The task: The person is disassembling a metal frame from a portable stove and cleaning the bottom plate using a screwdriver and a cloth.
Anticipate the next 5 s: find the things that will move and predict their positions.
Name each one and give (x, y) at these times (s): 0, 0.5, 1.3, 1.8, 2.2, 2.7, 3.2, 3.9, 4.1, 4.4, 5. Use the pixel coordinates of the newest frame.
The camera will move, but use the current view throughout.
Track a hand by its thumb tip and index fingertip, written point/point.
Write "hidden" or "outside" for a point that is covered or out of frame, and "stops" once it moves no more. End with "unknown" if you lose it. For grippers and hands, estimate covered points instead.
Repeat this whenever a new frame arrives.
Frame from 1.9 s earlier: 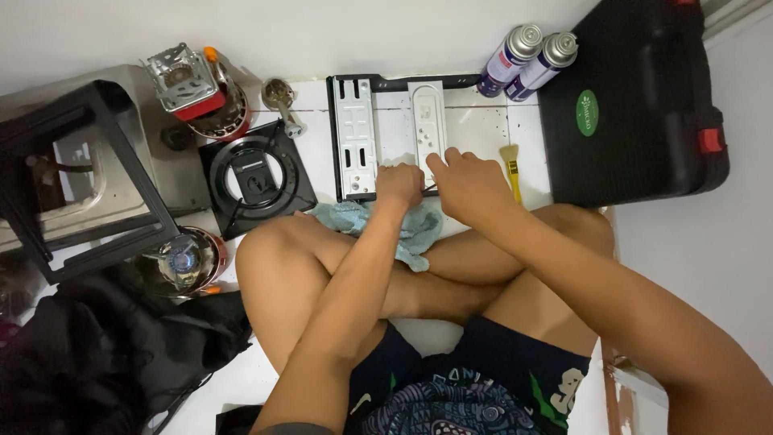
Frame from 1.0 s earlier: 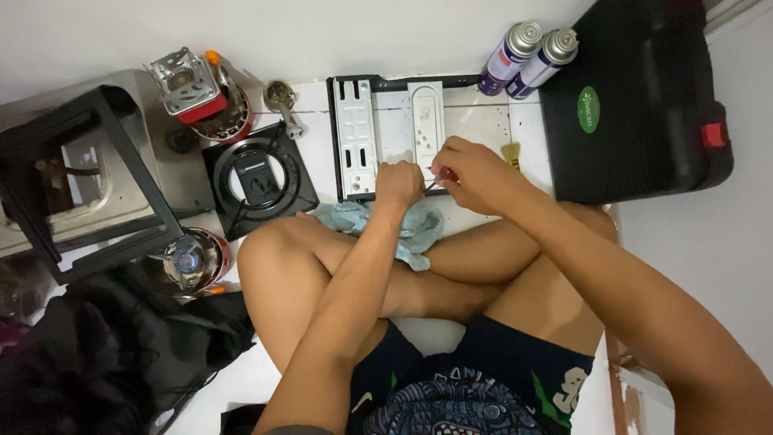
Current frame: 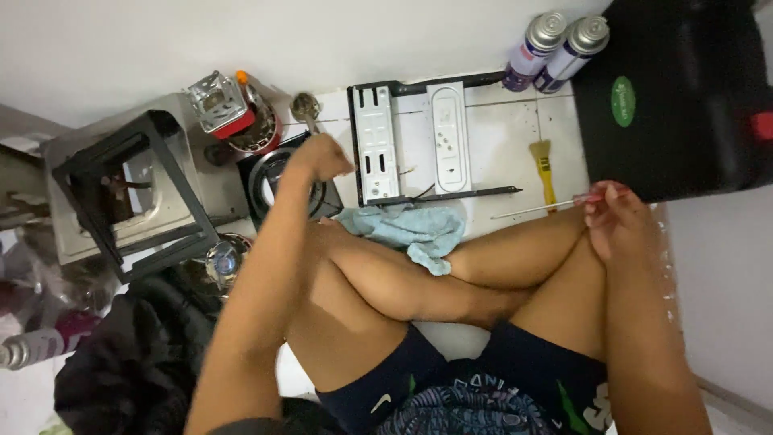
black and silver metal stove frame: (420, 141) (420, 141) (420, 141) (420, 141) (420, 141) (420, 141) (406, 152) (403, 152) (406, 147) (405, 141) (434, 149)
red-handled screwdriver: (558, 204) (553, 206) (555, 204) (571, 230) (568, 234) (469, 95) (403, 91) (423, 72) (439, 53) (420, 66) (496, 121)
left hand: (347, 171)/(339, 167) (299, 171)/(291, 174) (305, 175)/(304, 173) (406, 227)/(395, 210) (423, 210)/(403, 206) (418, 202)/(414, 207) (412, 197)/(411, 205) (412, 198)/(409, 205) (410, 203)/(409, 205) (382, 200)/(375, 205) (363, 189)/(345, 162)
right hand: (611, 190)/(604, 186) (604, 179)/(592, 178) (606, 171)/(589, 177) (577, 168)/(570, 180) (547, 182)/(544, 188) (463, 108)/(469, 95) (397, 97)/(396, 85) (397, 78)/(394, 78) (405, 69)/(395, 67) (430, 61)/(419, 50) (495, 129)/(504, 123)

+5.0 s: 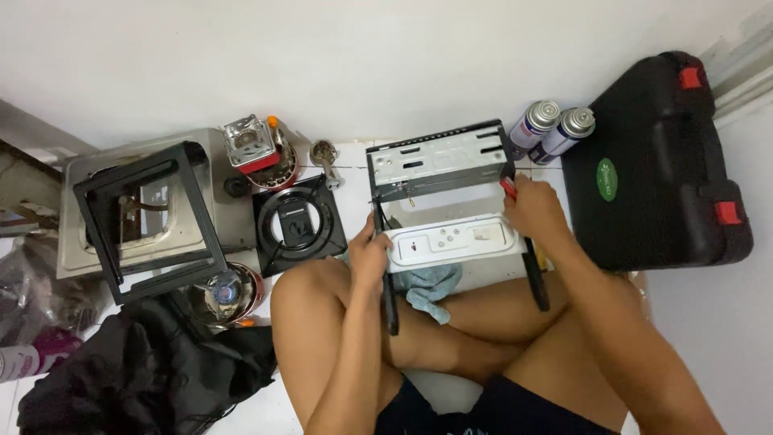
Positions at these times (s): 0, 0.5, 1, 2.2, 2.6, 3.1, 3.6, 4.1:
black and silver metal stove frame: (449, 208) (450, 223) (457, 208) (438, 194) stops
red-handled screwdriver: (511, 191) (519, 228) (523, 225) (456, 267) (443, 267) (451, 273) (427, 274) (490, 280)
light blue cloth: (424, 284) (424, 284) (424, 284) (424, 284) (424, 284) (424, 284) (409, 280) (440, 288)
left hand: (388, 238)/(373, 211) (389, 203)/(387, 187) (383, 157)/(399, 156) (423, 229)/(409, 212) (422, 218)/(409, 203) (410, 216)/(402, 203) (410, 217)/(402, 206) (399, 221)/(392, 208)
right hand: (511, 198)/(518, 193) (516, 234)/(520, 248) (514, 237)/(512, 244) (452, 235)/(456, 245) (445, 238)/(445, 246) (442, 238)/(443, 251) (428, 293)/(418, 274) (468, 281)/(462, 276)

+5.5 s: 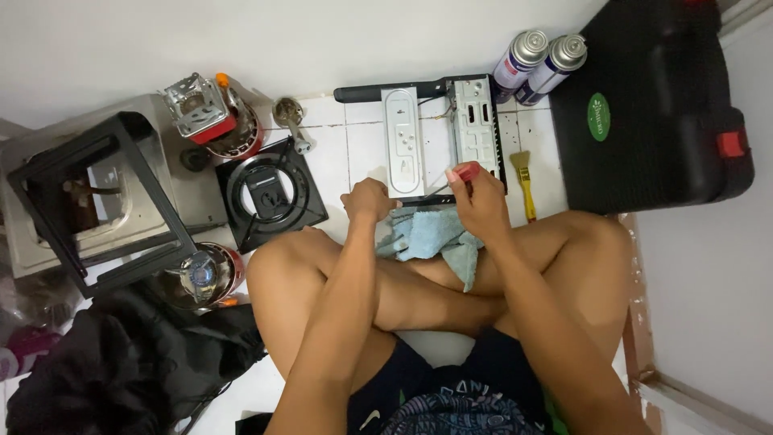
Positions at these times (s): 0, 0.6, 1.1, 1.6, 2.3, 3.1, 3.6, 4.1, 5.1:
red-handled screwdriver: (452, 182) (447, 183) (442, 178) (445, 179) (426, 192) (424, 185) (428, 188) hidden hidden
left hand: (393, 205)/(386, 200) (396, 204)/(387, 199) (395, 204)/(387, 198) (395, 205)/(389, 199) (397, 204)/(389, 200) (396, 204)/(387, 200) (395, 205)/(388, 200) (396, 203)/(387, 201) (414, 191)/(411, 195)
right hand: (451, 171)/(451, 180) (443, 172)/(448, 177) (440, 172)/(444, 173) (443, 170)/(446, 171) (435, 178)/(439, 186) (428, 175)/(451, 187) (432, 181)/(433, 174) (430, 178)/(425, 168) (424, 177)/(429, 176)

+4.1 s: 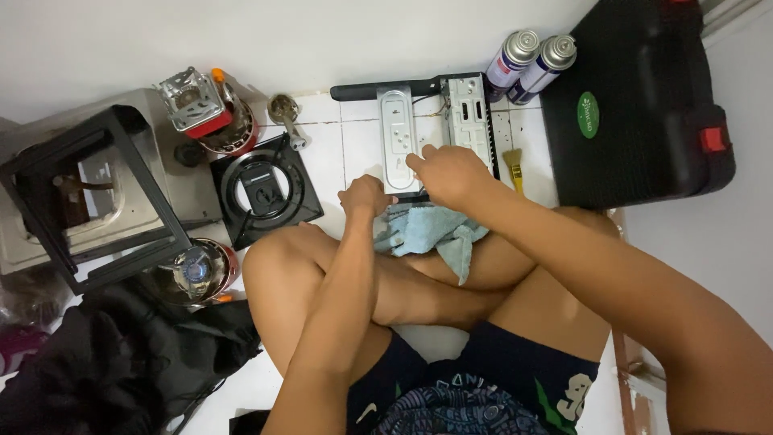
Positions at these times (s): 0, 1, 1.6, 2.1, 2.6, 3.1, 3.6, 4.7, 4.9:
left hand: (390, 200)/(382, 198) (408, 188)/(405, 192) stops
right hand: (424, 173)/(419, 164) (419, 172)/(424, 171) (415, 183)/(424, 181) (427, 175)/(411, 162) (408, 191)/(407, 177) (429, 180)/(412, 166) (416, 170)/(424, 160) (427, 178)/(425, 173) (428, 180)/(420, 173)

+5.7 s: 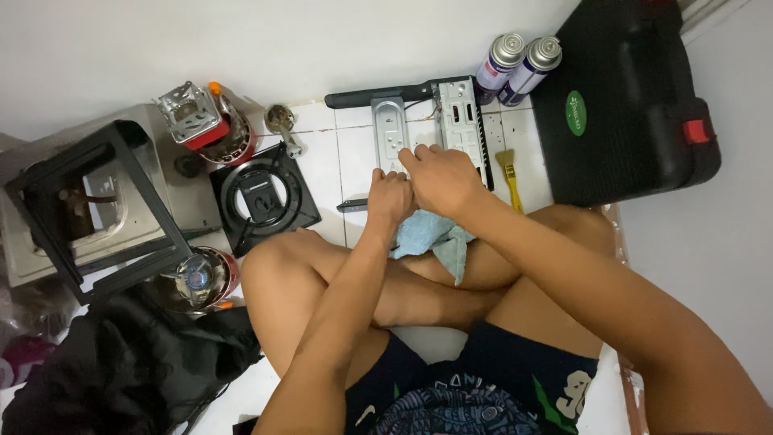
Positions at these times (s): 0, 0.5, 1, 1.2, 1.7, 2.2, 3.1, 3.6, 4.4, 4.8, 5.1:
red-handled screwdriver: hidden (412, 185) (410, 181) (412, 181) (415, 180) (418, 179) (446, 171) (483, 182) (481, 218) stops
left hand: (409, 195)/(405, 195) (397, 198)/(402, 192) (408, 199)/(407, 195) (405, 199)/(407, 195) (412, 198)/(408, 190) (413, 196)/(409, 190) (415, 196)/(408, 190) (408, 187)/(404, 191) (275, 185)/(265, 181) (270, 176)/(264, 179) (276, 175)/(275, 181)
right hand: (420, 180)/(413, 166) (430, 184)/(412, 173) (413, 173)/(406, 165) (415, 182)/(405, 171) (429, 177)/(423, 167) (426, 178)/(418, 170) (457, 167)/(453, 159) (503, 171)/(505, 164) (514, 207)/(511, 197) (513, 205)/(511, 197) (512, 201)/(509, 194)

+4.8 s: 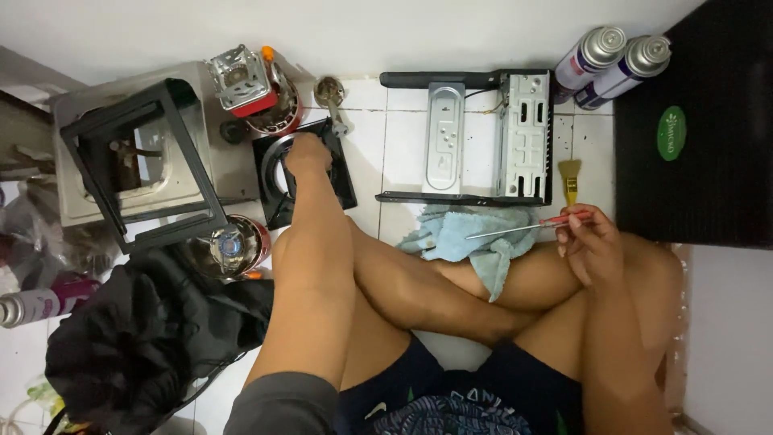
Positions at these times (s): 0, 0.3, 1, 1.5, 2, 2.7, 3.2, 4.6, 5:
red-handled screwdriver: (534, 226) (533, 224) (519, 191) (493, 191) (463, 185) (460, 183) (457, 184) hidden hidden
left hand: (317, 149)/(311, 151) (324, 148)/(322, 155) (416, 184)/(418, 181) (424, 190)/(433, 182) stops
right hand: (573, 218)/(572, 208) (572, 213)/(571, 206) (564, 181)/(558, 179) (523, 178)/(517, 177) (478, 173)/(475, 171) (472, 170)/(469, 169) (466, 173)/(462, 171) (447, 163)/(454, 186) (456, 172)/(460, 192)

